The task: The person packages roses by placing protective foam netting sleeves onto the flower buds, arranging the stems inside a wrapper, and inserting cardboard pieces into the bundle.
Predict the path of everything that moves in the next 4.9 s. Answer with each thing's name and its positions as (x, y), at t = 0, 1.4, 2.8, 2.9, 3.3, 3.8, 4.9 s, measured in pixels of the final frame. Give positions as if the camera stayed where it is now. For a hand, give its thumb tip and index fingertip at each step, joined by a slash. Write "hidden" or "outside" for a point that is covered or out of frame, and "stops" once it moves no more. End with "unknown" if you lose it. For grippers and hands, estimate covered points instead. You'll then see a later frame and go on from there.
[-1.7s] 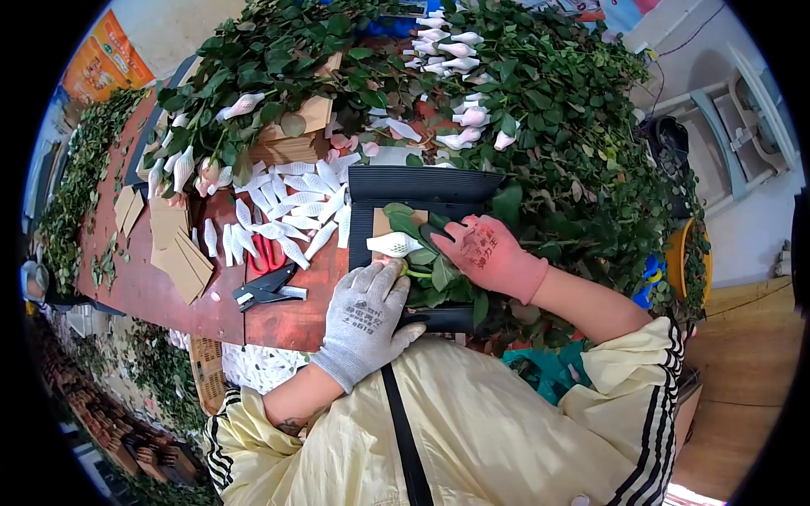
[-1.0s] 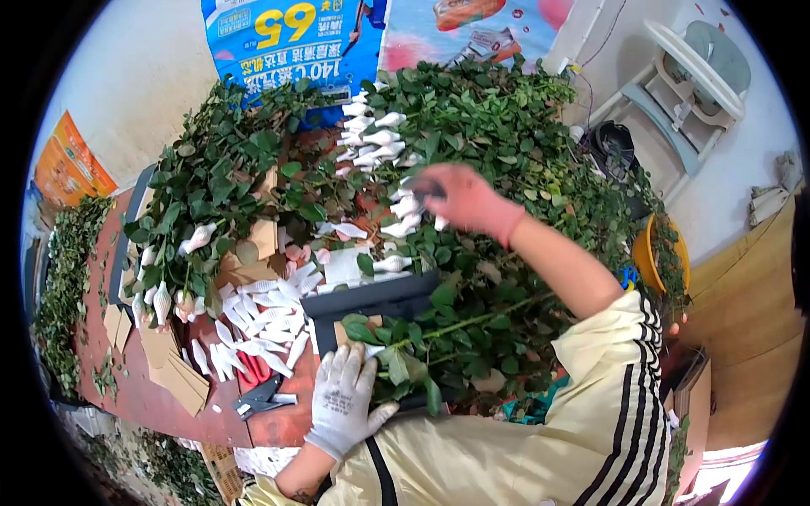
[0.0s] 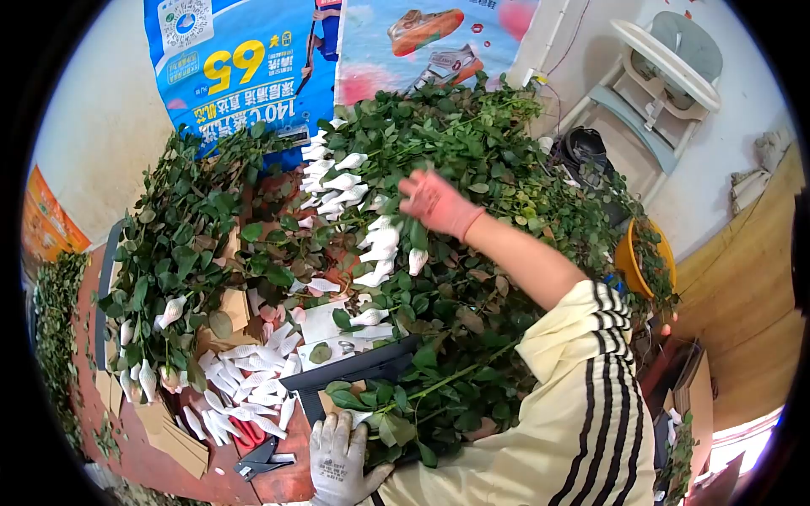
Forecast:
leafy rose with white-netted bud: hidden (604, 131) outside outside outside (598, 47) (478, 327)
thin stem with light green leaves: hidden hidden (146, 39) (92, 78) (76, 300) (105, 370) (119, 380)
left hand: (391, 471)/(364, 431) (389, 470)/(363, 436) (180, 310)/(94, 249) (164, 280)/(109, 231) (81, 319)/(89, 301) (84, 368)/(81, 357) (455, 445)/(451, 401)
right hand: (415, 204)/(419, 206) (626, 149)/(617, 124) (746, 157)/(759, 145) (731, 165)/(746, 151) (707, 148)/(721, 126) (639, 160)/(651, 123) (486, 293)/(482, 266)

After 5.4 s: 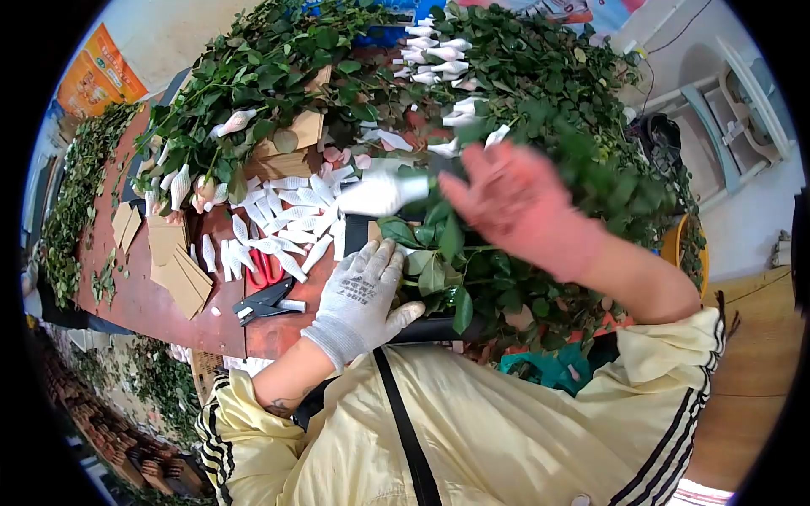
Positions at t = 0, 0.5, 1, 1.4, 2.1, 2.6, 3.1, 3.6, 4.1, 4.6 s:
leafy rose with white-netted bud: (462, 187) (435, 223) (438, 228) (438, 228) (438, 228) (438, 228) (410, 231) (400, 234) (404, 233) (407, 233)
left hand: (416, 309)/(397, 252) (388, 279)/(395, 256) (346, 261)/(345, 249) (372, 260)/(375, 246) (349, 255)/(352, 250) (302, 248)/(298, 219) (403, 307)/(401, 260) (364, 239)/(358, 225) (358, 233)/(352, 230) (365, 240)/(367, 225)
right hand: (483, 192)/(465, 173) (439, 262)/(423, 241) (431, 268)/(421, 253) (437, 271)/(414, 251) (433, 262)/(418, 249) (429, 268)/(417, 258) (428, 232)/(414, 218) (417, 249)/(405, 231) (421, 238)/(417, 225) (421, 242)/(417, 233)

